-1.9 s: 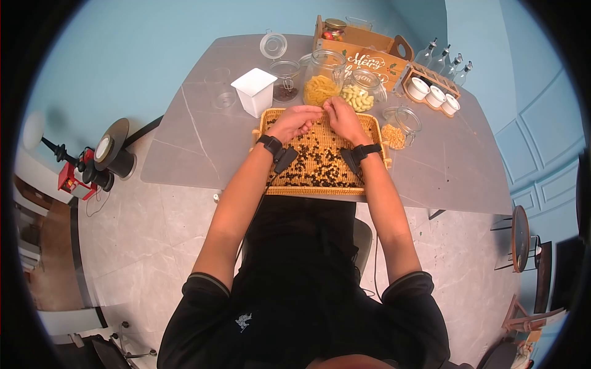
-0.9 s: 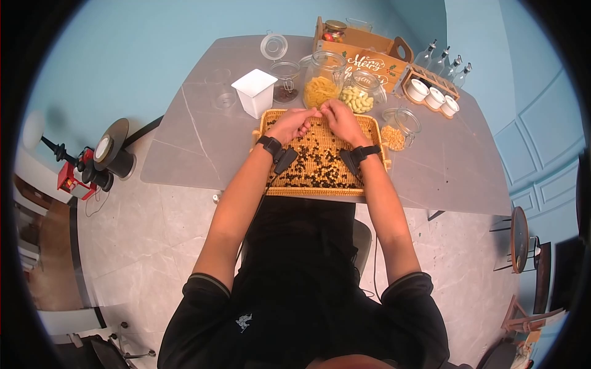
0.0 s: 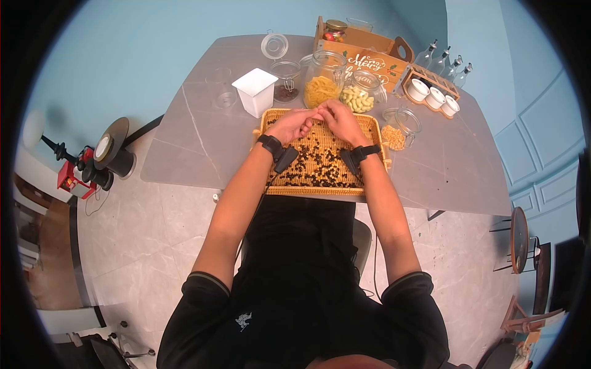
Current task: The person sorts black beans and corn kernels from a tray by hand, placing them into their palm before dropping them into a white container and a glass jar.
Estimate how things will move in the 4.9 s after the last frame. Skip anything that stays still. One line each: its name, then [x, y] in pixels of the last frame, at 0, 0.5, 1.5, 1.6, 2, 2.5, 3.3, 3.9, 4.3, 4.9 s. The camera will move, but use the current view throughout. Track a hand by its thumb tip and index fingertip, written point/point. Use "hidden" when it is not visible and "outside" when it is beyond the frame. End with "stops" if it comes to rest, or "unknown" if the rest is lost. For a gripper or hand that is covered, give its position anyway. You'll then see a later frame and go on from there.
left hand: [316, 110]/[322, 119] [316, 109]/[321, 116] [307, 102]/[310, 105] [307, 102]/[310, 105] [306, 102]/[310, 105] [307, 102]/[310, 104] [298, 94]/[314, 101] [281, 85]/[286, 65] [248, 66]/[258, 54] [293, 79]/[299, 71]
right hand: [322, 111]/[322, 110] [324, 111]/[320, 108] [317, 130]/[317, 129] [317, 130]/[316, 129] [317, 130]/[317, 129] [338, 99]/[339, 108] [351, 103]/[349, 102] [327, 122]/[330, 123] [328, 122]/[329, 123] [305, 156]/[305, 142]

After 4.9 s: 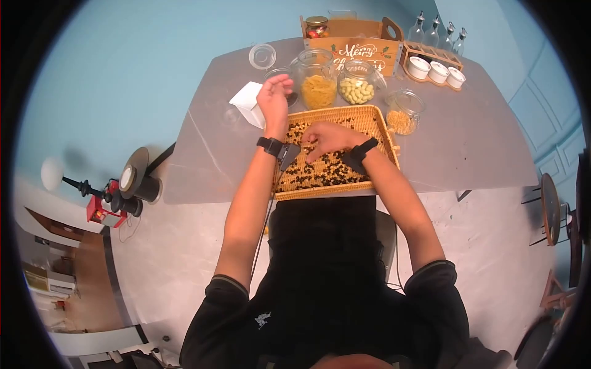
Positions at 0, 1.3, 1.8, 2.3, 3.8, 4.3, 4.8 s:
left hand: [281, 86]/[285, 77] [306, 106]/[321, 108] [306, 105]/[320, 106] [304, 105]/[319, 106] stops
right hand: [310, 158]/[308, 144] [319, 113]/[312, 110] [321, 112]/[310, 107] [324, 113]/[313, 109] [322, 118]/[320, 115] [322, 119]/[315, 114] [321, 122]/[315, 117]

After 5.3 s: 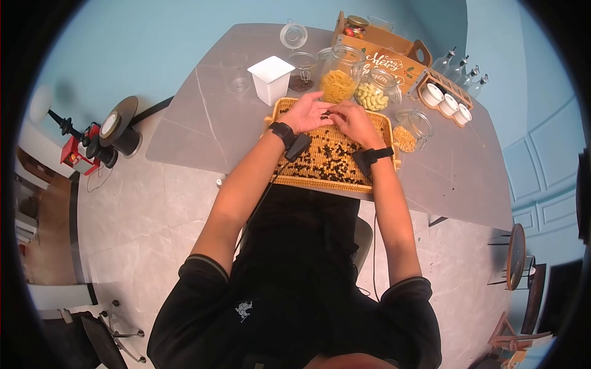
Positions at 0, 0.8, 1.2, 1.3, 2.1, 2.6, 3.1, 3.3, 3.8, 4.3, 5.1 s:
left hand: [323, 91]/[338, 103] [323, 92]/[337, 103] [324, 96]/[336, 102] [325, 97]/[336, 102] [328, 104]/[339, 107] [330, 101]/[344, 108] [328, 100]/[341, 107] [328, 97]/[342, 107] [308, 76]/[353, 96] [294, 76]/[348, 84] [293, 65]/[347, 76]
right hand: [334, 117]/[332, 111] [331, 115]/[332, 110] [332, 115]/[331, 111] [333, 116]/[332, 111] [334, 118]/[335, 112] [350, 104]/[348, 100] [353, 104]/[350, 99] [345, 106]/[343, 101] [323, 117]/[318, 108] [325, 114]/[314, 95] [314, 100]/[310, 94]

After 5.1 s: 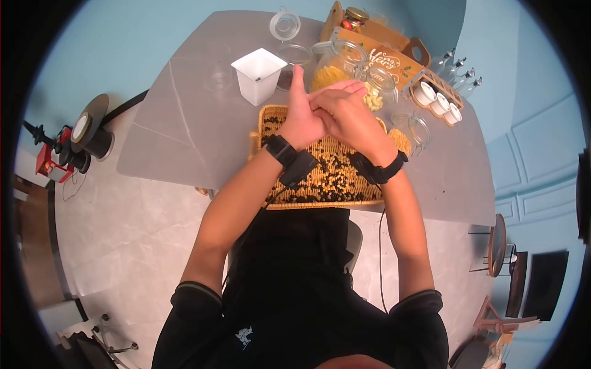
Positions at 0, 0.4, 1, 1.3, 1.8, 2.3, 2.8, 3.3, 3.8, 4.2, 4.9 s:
left hand: [294, 66]/[356, 83] [298, 79]/[334, 92] [290, 71]/[329, 83] [294, 71]/[331, 86] [304, 87]/[324, 96] [307, 85]/[321, 93] [258, 8]/[291, 24] [253, 6]/[286, 25] [287, 41]/[313, 49] [323, 81]/[340, 100] [319, 99]/[339, 108]
right hand: [321, 113]/[316, 105] [312, 47]/[307, 41] [330, 94]/[325, 87] [327, 113]/[325, 107] [360, 96]/[357, 103] [437, 103]/[437, 103] [359, 105]/[359, 106] [357, 115]/[357, 117] [344, 128]/[350, 129] [341, 173]/[337, 151] [328, 122]/[324, 114]

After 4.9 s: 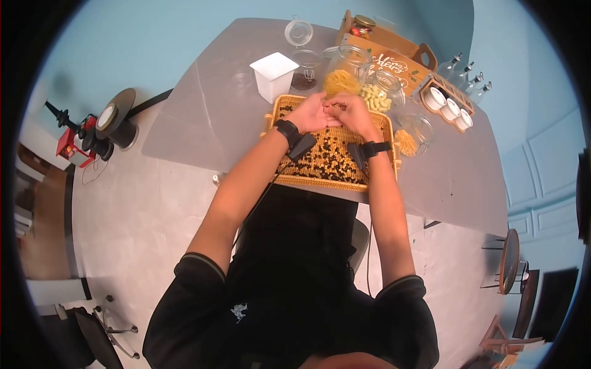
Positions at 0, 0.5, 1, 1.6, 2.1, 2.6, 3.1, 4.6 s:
left hand: [325, 92]/[342, 102] [325, 93]/[341, 102] [322, 91]/[339, 101] [325, 90]/[341, 103] [324, 82]/[343, 101] [320, 78]/[338, 94] stops
right hand: [331, 111]/[328, 104] [342, 102]/[336, 98] [338, 110]/[334, 105] [341, 102]/[343, 103] [329, 116]/[327, 112] [332, 106]/[329, 107] [338, 105]/[336, 95] [327, 113]/[325, 108]

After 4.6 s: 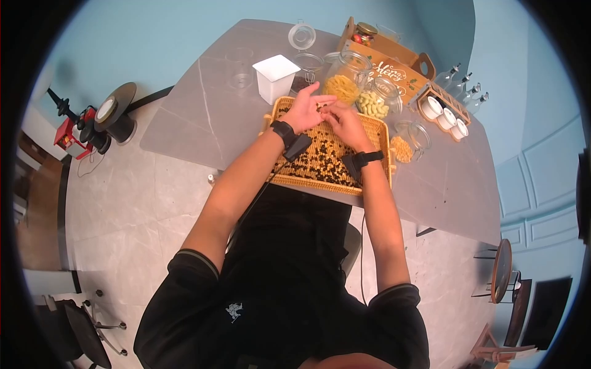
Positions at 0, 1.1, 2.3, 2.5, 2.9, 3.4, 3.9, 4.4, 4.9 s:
right hand: [325, 116]/[324, 111] [324, 114]/[325, 112] [354, 96]/[338, 95] [355, 96]/[339, 95] [424, 97]/[414, 100] [407, 98]/[401, 96] [327, 114]/[322, 108] [326, 117]/[325, 110] [338, 107]/[336, 104]

